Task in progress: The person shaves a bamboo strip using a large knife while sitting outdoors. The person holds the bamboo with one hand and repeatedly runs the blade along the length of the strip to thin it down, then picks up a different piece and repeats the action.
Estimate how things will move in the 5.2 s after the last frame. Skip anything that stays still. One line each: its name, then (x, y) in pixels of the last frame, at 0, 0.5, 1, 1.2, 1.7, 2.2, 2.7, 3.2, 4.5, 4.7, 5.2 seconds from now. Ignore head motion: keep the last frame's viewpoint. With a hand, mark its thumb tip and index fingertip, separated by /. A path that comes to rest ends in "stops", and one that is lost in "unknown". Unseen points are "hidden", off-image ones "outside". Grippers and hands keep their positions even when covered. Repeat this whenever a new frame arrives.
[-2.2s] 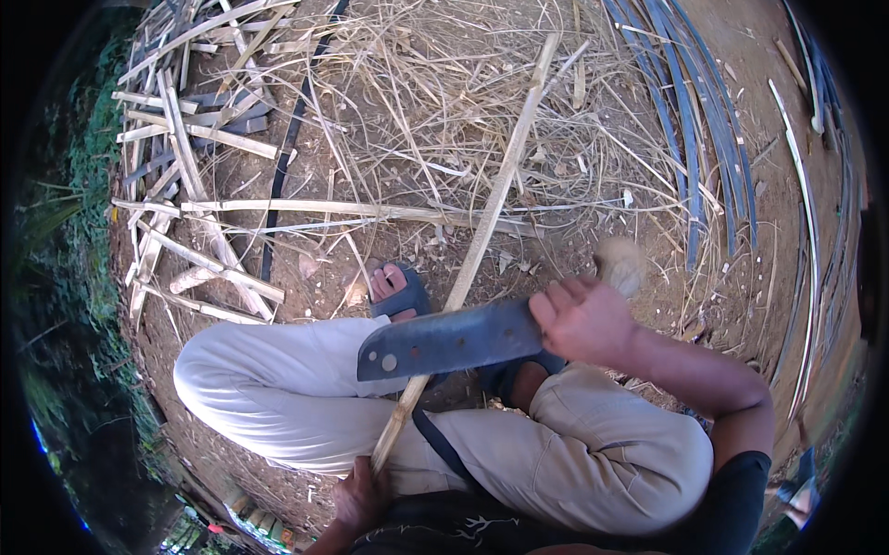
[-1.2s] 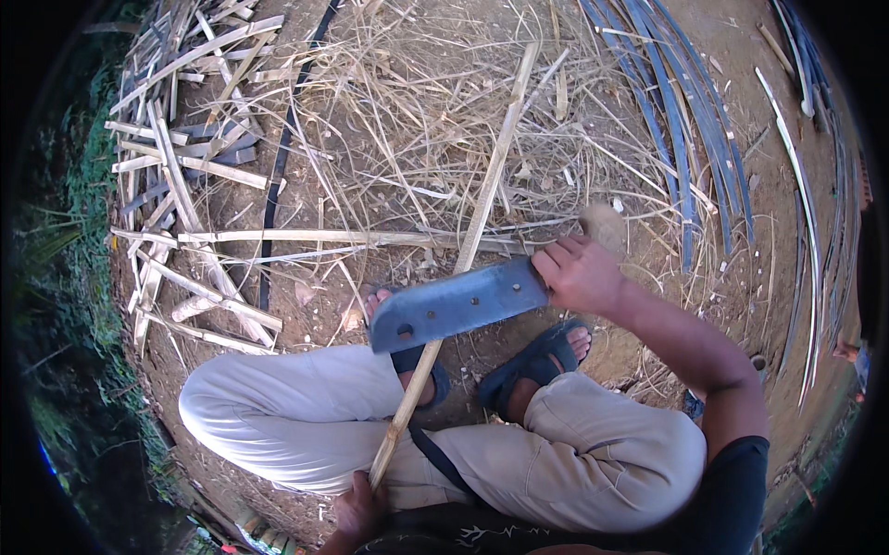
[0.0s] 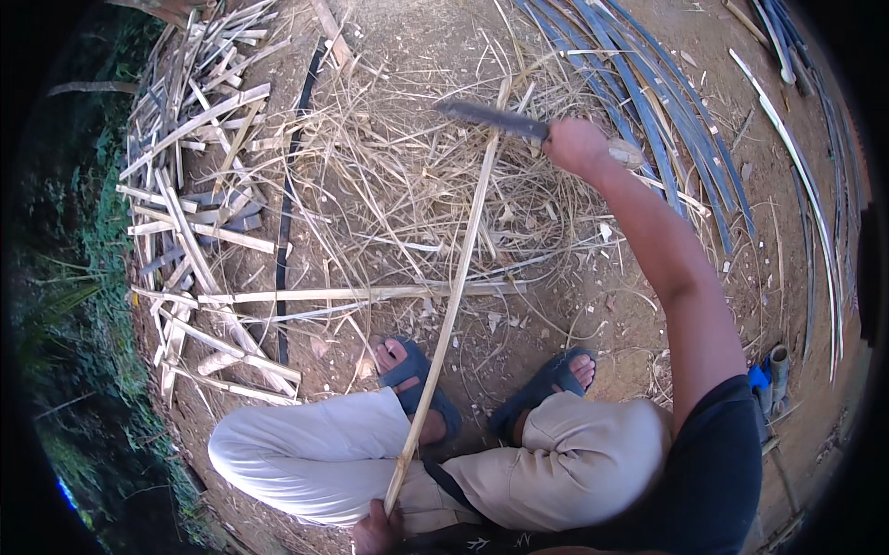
large knife with wooden handle: (521, 126) (547, 131) (530, 269) (513, 307) (513, 299) stops
bamboo strip with dark back: (461, 275) (467, 274) (338, 220) (350, 194) (629, 206) (694, 76) (715, 102) stops
tangle of thin bamboo shavings: (438, 187) (438, 187) (438, 187) (438, 187) (438, 187) (438, 187) (438, 187) (438, 187) (469, 151) (434, 149) (440, 158)
left hand: (396, 508)/(383, 511) (393, 512)/(386, 513) (363, 487)/(377, 489) (405, 441)/(422, 462) (529, 478)/(518, 443) (350, 406)/(323, 363) (308, 357)/(303, 339) (315, 362)/(310, 343) (375, 404)/(338, 358) (295, 431)/(332, 383) (184, 442)/(180, 481)
right hand: (550, 145)/(561, 141) (571, 151)/(586, 148) (547, 297)/(556, 294) (530, 336)/(541, 329) (623, 283)/(622, 275) (720, 190)/(732, 187) (663, 84)/(675, 73) (622, 54)/(627, 56) (541, 78)/(553, 67) (497, 101)/(513, 93) (518, 156)/(526, 124)

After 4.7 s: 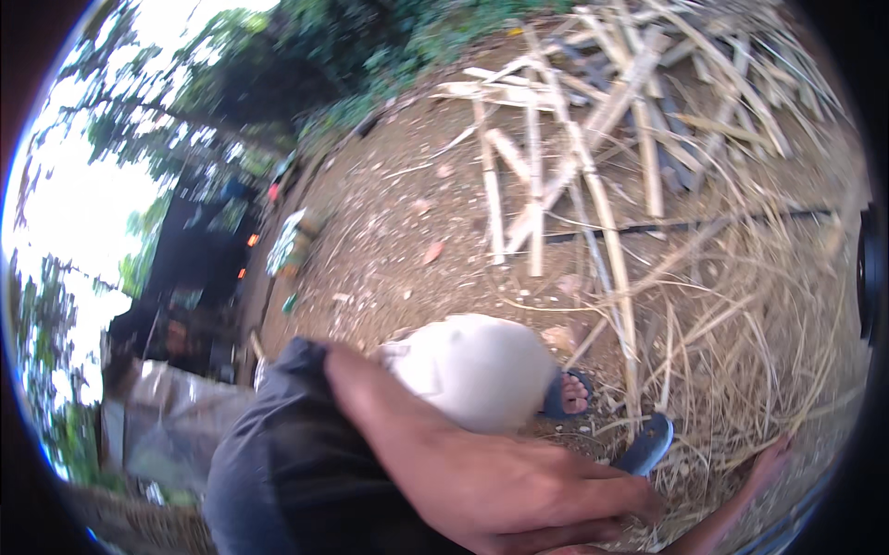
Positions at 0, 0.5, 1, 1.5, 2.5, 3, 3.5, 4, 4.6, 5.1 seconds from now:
large knife with wooden handle: (639, 455) (639, 455) (639, 455) (639, 455) (639, 455) (621, 479) (633, 469) (629, 476) stops
bamboo strip with dark back: (681, 225) (681, 225) (681, 225) (681, 225) (729, 183) outside (827, 240) hidden (796, 441) hidden
tangle of thin bamboo shavings: (757, 368) (749, 375) (758, 286) (754, 334) stops
left hand: (614, 543)/(630, 505) (529, 311)/(502, 382) (416, 216)/(432, 307) (436, 222)/(440, 278) (670, 201)/(663, 195) outside (752, 199)/(748, 180) unknown
right hand: (790, 428)/(794, 438) (742, 458)/(767, 459) (776, 314)/(784, 321) (765, 489)/(770, 510) (596, 515)/(627, 517) (586, 504)/(617, 514) (622, 490)/(644, 495) (681, 522)/(708, 517) outside/(517, 534) outside

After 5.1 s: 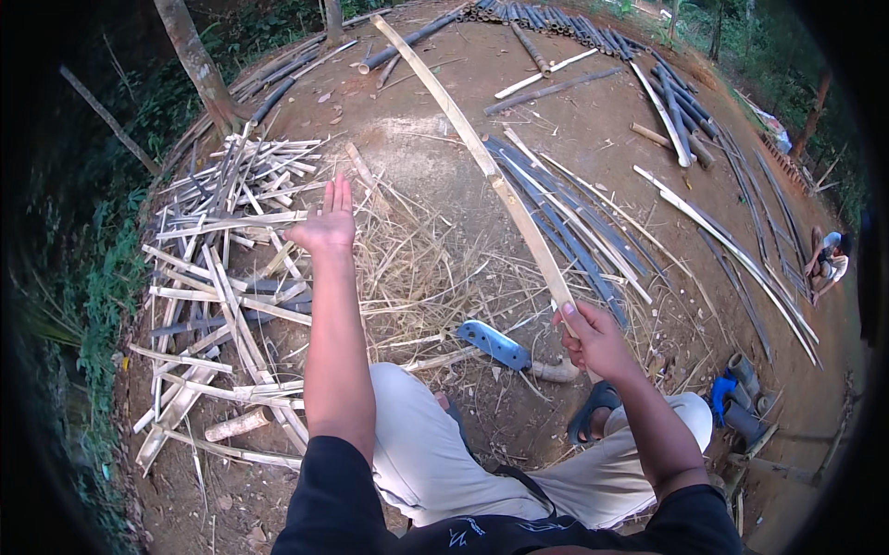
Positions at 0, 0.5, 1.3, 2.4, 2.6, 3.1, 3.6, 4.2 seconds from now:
bamboo strip with dark back: (493, 173) (373, 244) (390, 214) (431, 254) (466, 319) (443, 296) (399, 267) (357, 250)
left hand: (279, 231)/(312, 209) (286, 196)/(341, 177) (273, 182)/(354, 153) (408, 420)/(385, 387) (451, 481)/(425, 432) (192, 434)/(195, 366) (53, 364)/(117, 355) (113, 370)/(162, 386)
right hand: (568, 308)/(559, 327) (528, 352)/(538, 336) (526, 364)/(532, 365) (437, 361)/(438, 385) (432, 365)/(425, 392) (310, 324)/(294, 360) (540, 384)/(546, 371) (536, 383)/(544, 367)

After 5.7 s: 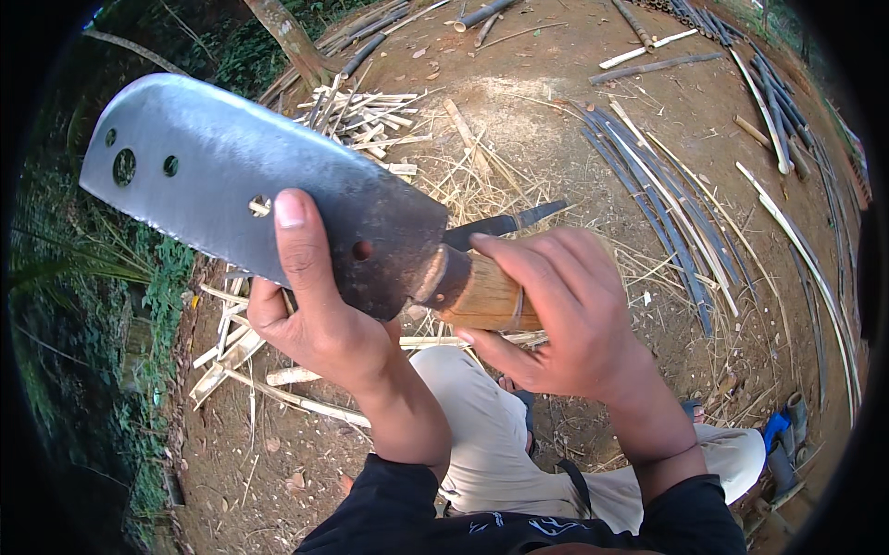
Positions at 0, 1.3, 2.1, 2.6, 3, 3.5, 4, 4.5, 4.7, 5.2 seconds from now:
large knife with wooden handle: (347, 222) (356, 227) (348, 239) (400, 220) (396, 246) (394, 199) (527, 155) (462, 358) (540, 293) (476, 345)
bamboo strip with dark back: (472, 232) (504, 239) (475, 244) (354, 310) (541, 242) (391, 333) (454, 293) (537, 297) (532, 288) (507, 266)
left hand: (286, 199)/(308, 192) (322, 186)/(349, 191) (294, 189)/(316, 183) (378, 195)/(403, 189) (332, 206)/(371, 199) (400, 205)/(459, 210) (231, 345)/(376, 200) (212, 429)/(309, 412) (219, 422)/(310, 409) (213, 369)/(258, 361)
right hand: (494, 323)/(493, 245) (522, 340)/(528, 270) (516, 336)/(539, 272) (501, 332)/(534, 204) (516, 325)/(526, 223) (503, 297)/(547, 217) (522, 290)/(553, 280) (521, 408)/(538, 385) (545, 361)/(554, 360) (536, 371)/(542, 362)

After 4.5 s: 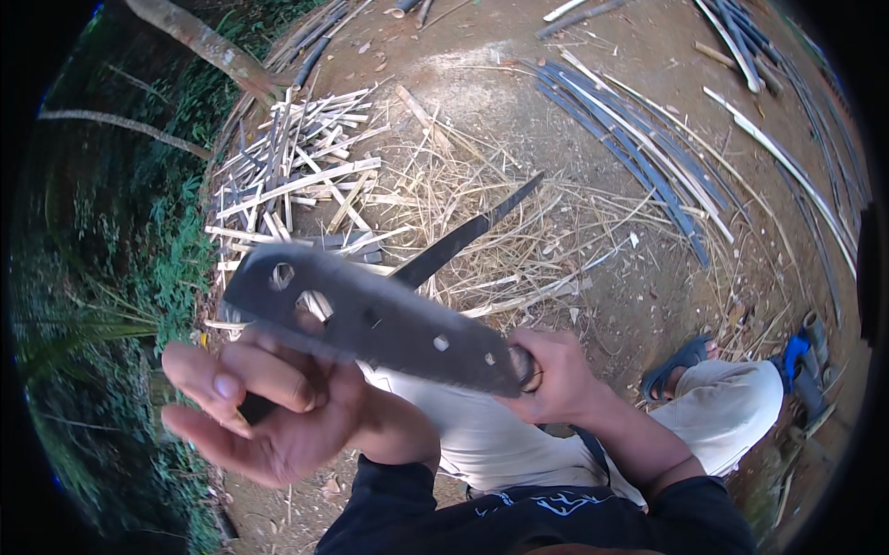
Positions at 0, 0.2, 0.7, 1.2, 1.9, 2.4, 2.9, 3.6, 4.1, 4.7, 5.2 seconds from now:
large knife with wooden handle: (417, 337) (495, 260) (442, 327) (490, 258) (452, 296) (390, 310) (404, 320) (489, 261) (541, 236) (490, 265) (467, 269)
bamboo strip with dark back: (424, 266) (441, 258) (432, 240) (430, 247) (424, 233) (441, 234) (466, 236) (468, 240) (446, 236) (413, 261) (374, 262)
left hand: (171, 420)/(227, 396) (181, 417)/(239, 398) (183, 382)/(209, 368) (189, 394)/(224, 382) (214, 404)/(227, 385) (217, 445)/(151, 360) (248, 458)/(306, 407) (277, 423)/(315, 381) (230, 390)/(272, 362) (225, 419)/(292, 421) (194, 385)/(248, 378)
right hand: (496, 377)/(511, 351) (522, 324)/(532, 322) (515, 337)/(520, 326) (514, 316)/(522, 314) (491, 359)/(498, 336) (448, 380)/(461, 345) (473, 341)/(481, 332) (505, 308)/(517, 302) (549, 259)/(563, 272) (510, 308)/(520, 313) (509, 307)/(518, 299)

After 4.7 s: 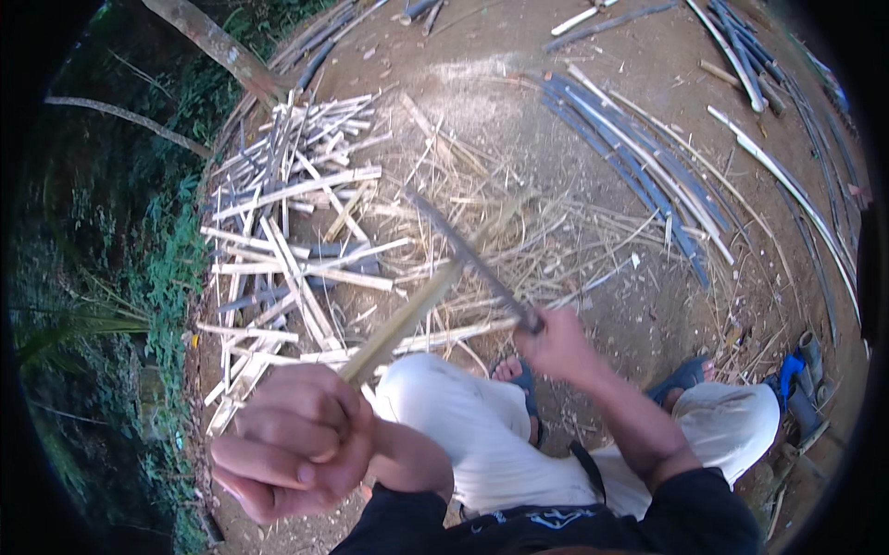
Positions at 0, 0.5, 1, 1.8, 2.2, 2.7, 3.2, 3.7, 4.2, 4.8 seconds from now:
large knife with wooden handle: (493, 284) (469, 288) (511, 254) (486, 262) (514, 274) (514, 270) (541, 235) (520, 262) (540, 241) (538, 241)
bamboo strip with dark back: (424, 298) (379, 295) (439, 256) (412, 330) (403, 355) (417, 362) (418, 347) (404, 360) (395, 354) (400, 353)
left hand: (221, 469)/(293, 468) (185, 423)/(242, 417) (201, 517)/(251, 504) unknown
right hand: (512, 330)/(521, 335) (512, 329)/(520, 320) (548, 273)/(556, 271) (526, 287)/(531, 281) (540, 294)/(549, 293) (545, 278)/(554, 274) (558, 262)/(564, 264) (547, 267)/(556, 269) (557, 262)/(564, 265) (555, 260)/(562, 262)

